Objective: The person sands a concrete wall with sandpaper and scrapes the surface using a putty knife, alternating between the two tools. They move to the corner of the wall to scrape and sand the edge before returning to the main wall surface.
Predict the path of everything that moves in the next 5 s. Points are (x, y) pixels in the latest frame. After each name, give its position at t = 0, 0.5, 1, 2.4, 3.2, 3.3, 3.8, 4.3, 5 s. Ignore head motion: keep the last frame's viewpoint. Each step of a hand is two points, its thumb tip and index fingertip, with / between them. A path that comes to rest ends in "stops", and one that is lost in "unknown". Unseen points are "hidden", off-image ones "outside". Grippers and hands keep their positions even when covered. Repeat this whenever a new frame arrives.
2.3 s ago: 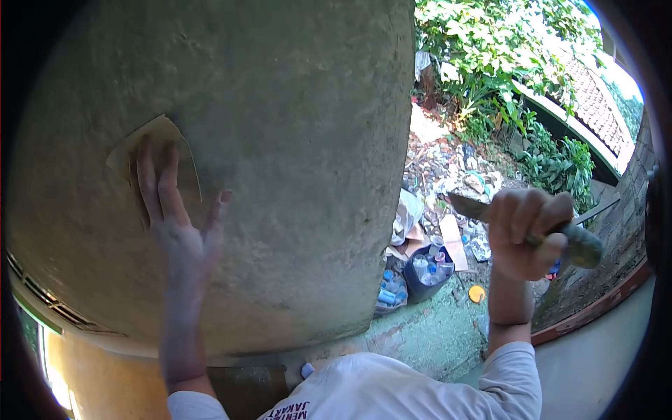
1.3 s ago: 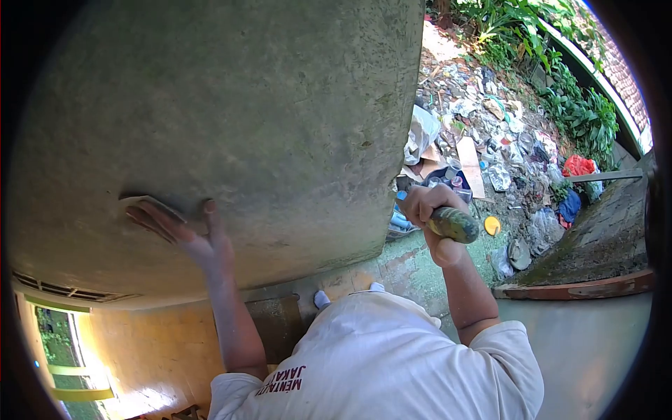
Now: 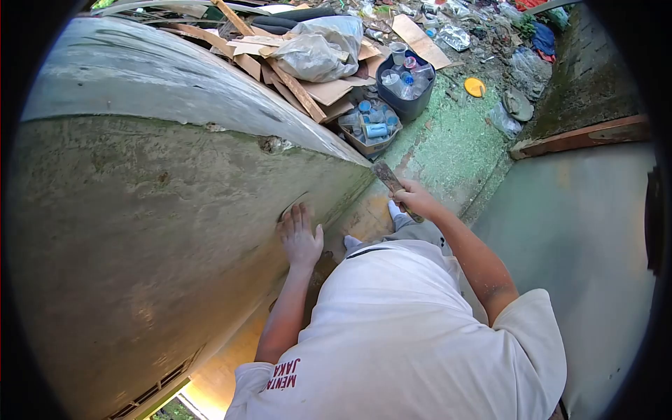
folded sandpaper sheet: (292, 210) (169, 307) (159, 310) hidden (158, 309) (158, 309) hidden hidden hidden
putty knife with green-yellow handle: (398, 191) (365, 178) (362, 176) (373, 184) (365, 175) (375, 179) (381, 187) (381, 188) (365, 176)
left hand: (322, 230)/(302, 205) (200, 277)/(165, 305) (180, 283)/(154, 314) unknown
right hand: (395, 195)/(390, 195) (359, 177)/(368, 186) (356, 175)/(366, 185) (364, 183)/(376, 193) (357, 176)/(368, 184) (366, 181)/(375, 188) (371, 186)/(380, 195) (370, 185)/(379, 194) (356, 176)/(366, 187)

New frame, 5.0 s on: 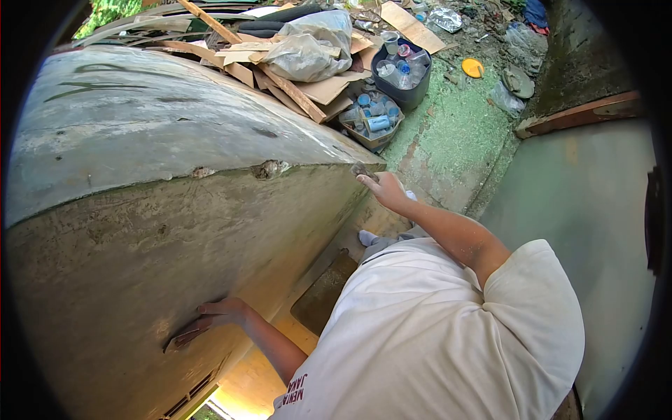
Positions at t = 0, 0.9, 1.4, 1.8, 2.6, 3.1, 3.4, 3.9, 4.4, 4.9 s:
putty knife with green-yellow handle: (371, 177) (367, 177) (374, 184) (365, 176) (347, 179) (366, 184) (348, 177) (367, 183) (360, 177) (356, 179)
right hand: (361, 179)/(373, 188) (359, 179)/(373, 189) (363, 185)/(376, 194) (355, 179)/(368, 189) (337, 182)/(355, 194) (353, 186)/(371, 198) (338, 180)/(358, 192) (352, 184)/(368, 193) (349, 182)/(363, 192) (347, 183)/(361, 192)

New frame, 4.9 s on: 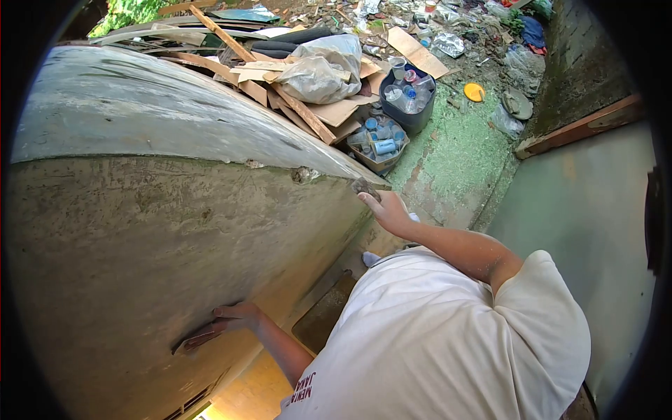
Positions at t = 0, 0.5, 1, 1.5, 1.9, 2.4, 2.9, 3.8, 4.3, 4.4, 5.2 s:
putty knife with green-yellow handle: (371, 194) (380, 200) (379, 197) (351, 190) (358, 189) (377, 229) (403, 221) (217, 386) (188, 359) (204, 366) (172, 393)
right hand: (363, 197)/(374, 207) (368, 201)/(378, 210) (368, 199)/(379, 208) (344, 196)/(359, 207) (347, 195)/(363, 207) (373, 247)/(372, 240) (413, 229)/(411, 206) outside outside outside outside

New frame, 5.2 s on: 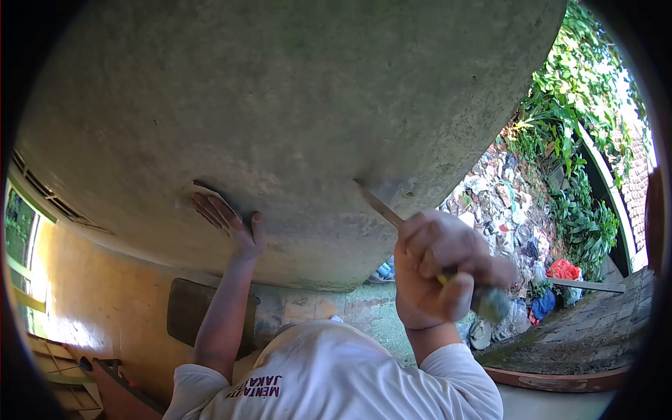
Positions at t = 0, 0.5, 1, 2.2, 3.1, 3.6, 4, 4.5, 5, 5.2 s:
putty knife with green-yellow handle: (425, 247) (401, 241) (401, 254) (375, 239) (369, 257) (346, 255) (343, 239) (377, 250) (388, 254) (345, 248)
right hand: (466, 318)/(469, 292) (448, 320)/(454, 295) (436, 325)/(445, 300) (439, 346)/(440, 297) (425, 361)/(434, 313) (395, 373)/(402, 318) (403, 376)/(412, 323) (436, 388)/(449, 329) (456, 385)/(451, 325) (404, 370)/(402, 313)

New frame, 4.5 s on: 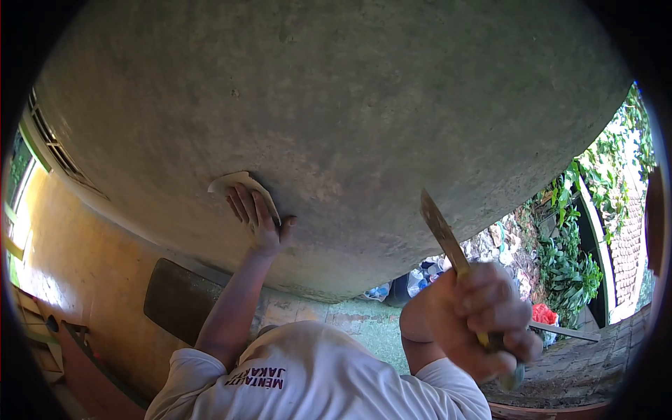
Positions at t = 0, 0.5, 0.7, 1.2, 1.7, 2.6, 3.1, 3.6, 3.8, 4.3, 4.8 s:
folded sandpaper sheet: (246, 187) hidden hidden hidden (223, 175) (195, 206) (139, 181) stops
putty knife with green-yellow handle: (465, 275) (476, 279) (444, 271) (409, 256) (346, 285) (331, 312) (276, 283) (264, 281) (267, 267) (267, 272) (268, 286)
right hand: (501, 375)/(514, 332) (515, 371)/(524, 326) (484, 364)/(489, 322) (440, 326)/(445, 287) (332, 296)/(339, 284) (318, 342)/(333, 312) (272, 283)/(269, 287) (263, 270)/(263, 272) (272, 249)/(267, 265) (277, 250)/(269, 267) (276, 266)/(269, 283)

